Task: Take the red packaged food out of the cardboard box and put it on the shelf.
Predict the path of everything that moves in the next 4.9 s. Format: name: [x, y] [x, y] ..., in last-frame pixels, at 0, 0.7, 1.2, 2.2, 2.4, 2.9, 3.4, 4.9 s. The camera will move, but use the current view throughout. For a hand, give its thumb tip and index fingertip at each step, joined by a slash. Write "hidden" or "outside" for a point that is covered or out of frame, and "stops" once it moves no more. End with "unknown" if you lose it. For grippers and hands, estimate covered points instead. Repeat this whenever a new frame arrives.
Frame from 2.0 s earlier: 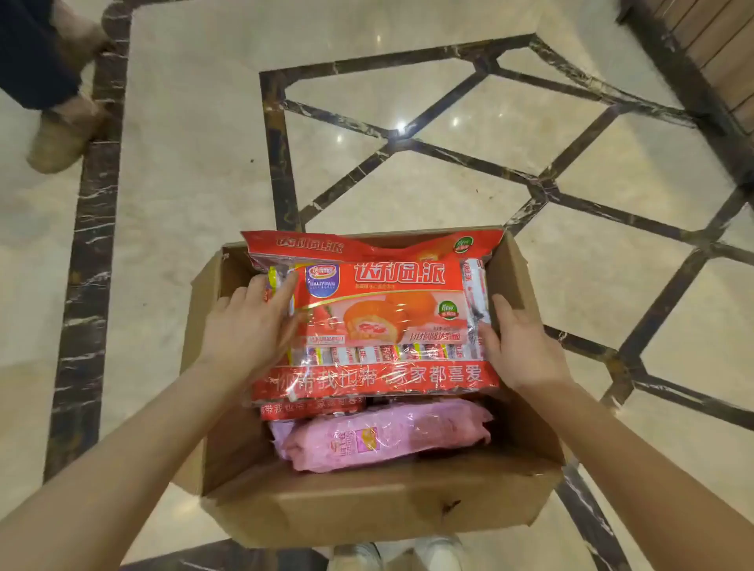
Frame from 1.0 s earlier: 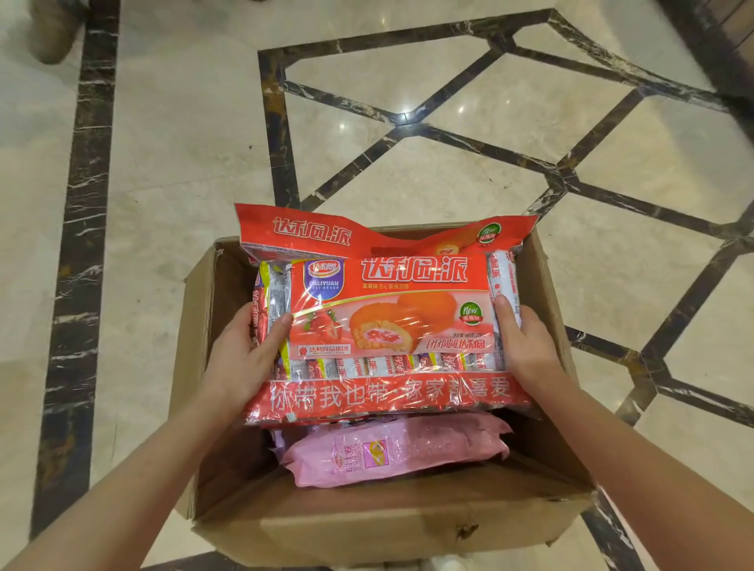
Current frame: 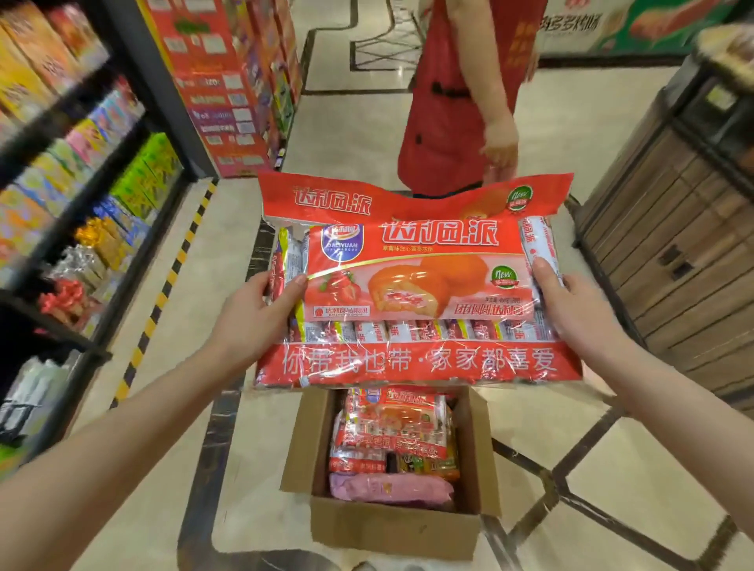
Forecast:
large red strawberry pie pack: [415, 283] [147, 226] hidden hidden hidden hidden hidden hidden
left hand: [306, 275]/[298, 279] outside unknown
right hand: [535, 255]/[531, 280] [385, 61]/[400, 171] unknown

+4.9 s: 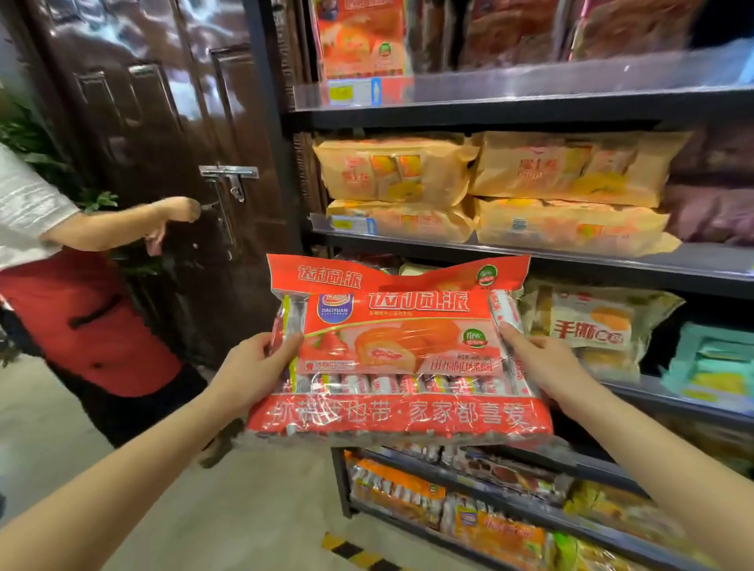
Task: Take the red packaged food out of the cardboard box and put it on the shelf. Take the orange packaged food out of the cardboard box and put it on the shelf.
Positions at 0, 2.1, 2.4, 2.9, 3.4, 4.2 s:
large red strawberry pie pack: [398, 347] [414, 376] [412, 376] [414, 367] [414, 369] [390, 347]
left hand: [300, 332]/[294, 355] [365, 378]/[355, 363] [368, 374]/[356, 353] [370, 360]/[363, 351] [371, 368]/[367, 353] [500, 395]/[522, 380]
right hand: [499, 323]/[499, 349] [463, 404]/[493, 388] [447, 409]/[472, 392] [451, 394]/[479, 374] [457, 388]/[479, 372] [551, 411]/[561, 399]

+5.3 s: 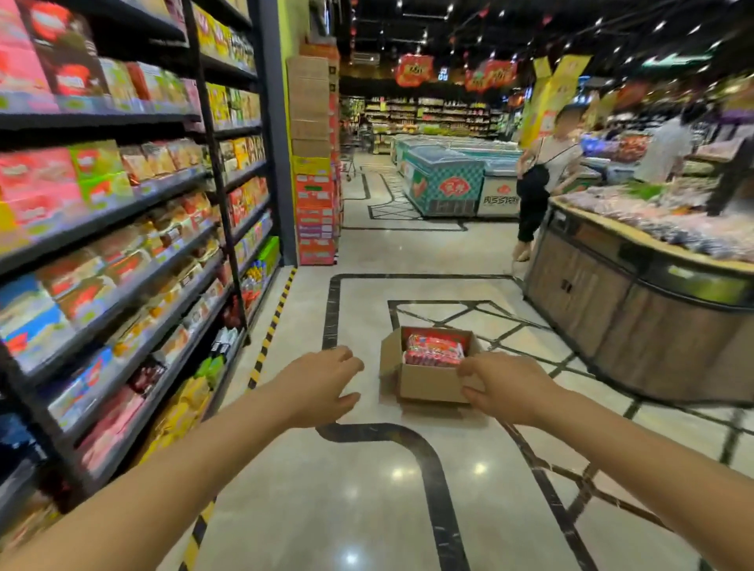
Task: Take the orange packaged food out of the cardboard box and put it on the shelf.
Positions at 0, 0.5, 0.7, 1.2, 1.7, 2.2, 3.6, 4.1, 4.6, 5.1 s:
large red strawberry pie pack: [434, 348] [434, 348] [434, 348] [434, 348] [434, 348] [434, 348] [434, 349] [438, 324] [442, 256] [431, 202]
left hand: [368, 384]/[371, 355] [399, 281]/[406, 269] [418, 264]/[425, 255] [445, 238]/[449, 231] [441, 228]/[443, 223] [439, 252]/[440, 250] [419, 341]/[411, 336] [423, 315]/[413, 313] [421, 250]/[410, 245] [405, 196]/[391, 190]
right hand: [459, 380]/[455, 370] [448, 282]/[447, 278] [461, 264]/[459, 260] [486, 238]/[486, 235] [478, 227]/[477, 226] [474, 249]/[474, 247] [455, 349]/[458, 350] [461, 326]/[465, 327] [469, 256]/[471, 255] [457, 198]/[457, 199]

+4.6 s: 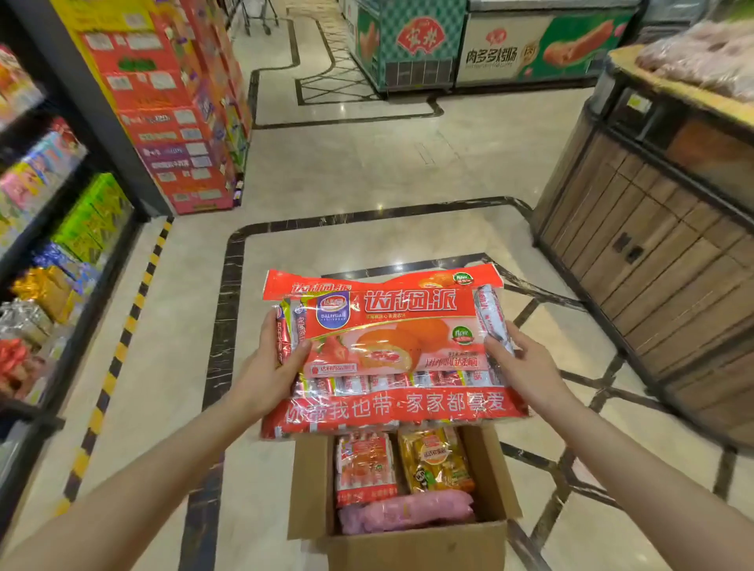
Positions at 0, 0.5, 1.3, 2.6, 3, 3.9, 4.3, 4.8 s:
large red strawberry pie pack: [391, 351] [219, 235] hidden hidden hidden hidden hidden hidden
left hand: [314, 340]/[280, 303] outside unknown
right hand: [486, 337]/[491, 321] [464, 156]/[459, 148] unknown

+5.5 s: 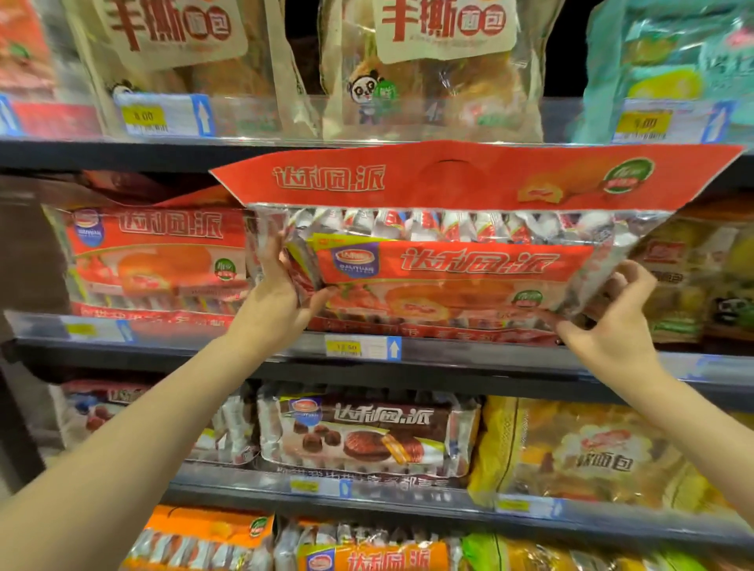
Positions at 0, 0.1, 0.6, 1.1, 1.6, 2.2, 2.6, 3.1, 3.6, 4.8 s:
large red strawberry pie pack: [448, 253] [444, 255] [439, 267] [441, 267] [465, 120] [465, 120] hidden hidden hidden hidden
left hand: [332, 290]/[278, 227] [332, 297]/[273, 240] [343, 278]/[297, 229] [343, 274]/[297, 233] [394, 302]/[347, 257] unknown
right hand: [539, 310]/[601, 259] [538, 322]/[589, 266] [526, 315]/[574, 260] [522, 308]/[557, 264] [577, 283]/[587, 252] unknown

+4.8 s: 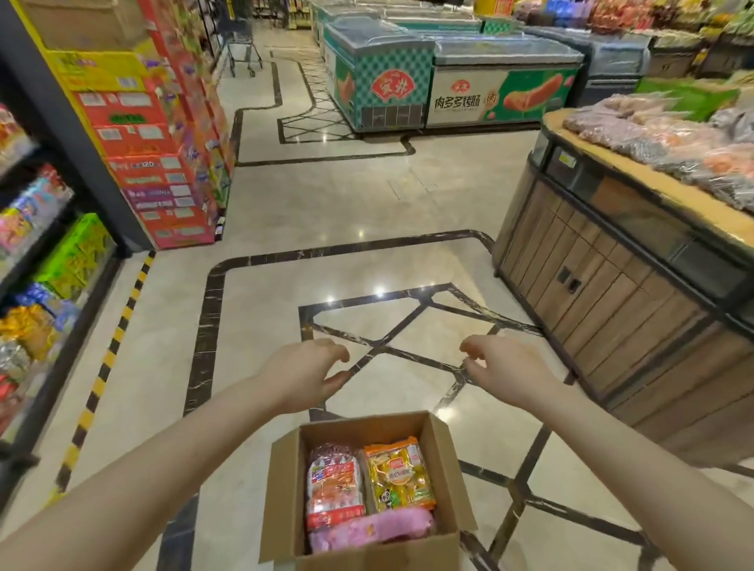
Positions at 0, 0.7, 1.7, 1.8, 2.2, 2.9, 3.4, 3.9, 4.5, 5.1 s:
orange soft bread pack: [398, 474] [398, 474] [397, 479] [398, 478] [394, 480] [388, 473] [399, 455] stops
left hand: [352, 362]/[353, 350] [367, 434]/[368, 428] [364, 473]/[367, 461] [364, 472]/[364, 463] [363, 474]/[363, 466] [359, 474]/[360, 468] [371, 473]/[370, 467] [383, 475]/[371, 470] [389, 473]/[375, 469] [390, 469]/[386, 462]
right hand: [464, 349]/[457, 339] [415, 437]/[415, 425] [406, 460]/[419, 459] [404, 462]/[419, 460] [398, 466]/[419, 462] [389, 460]/[406, 444] [404, 446]/[421, 425] [408, 447]/[427, 426] stops

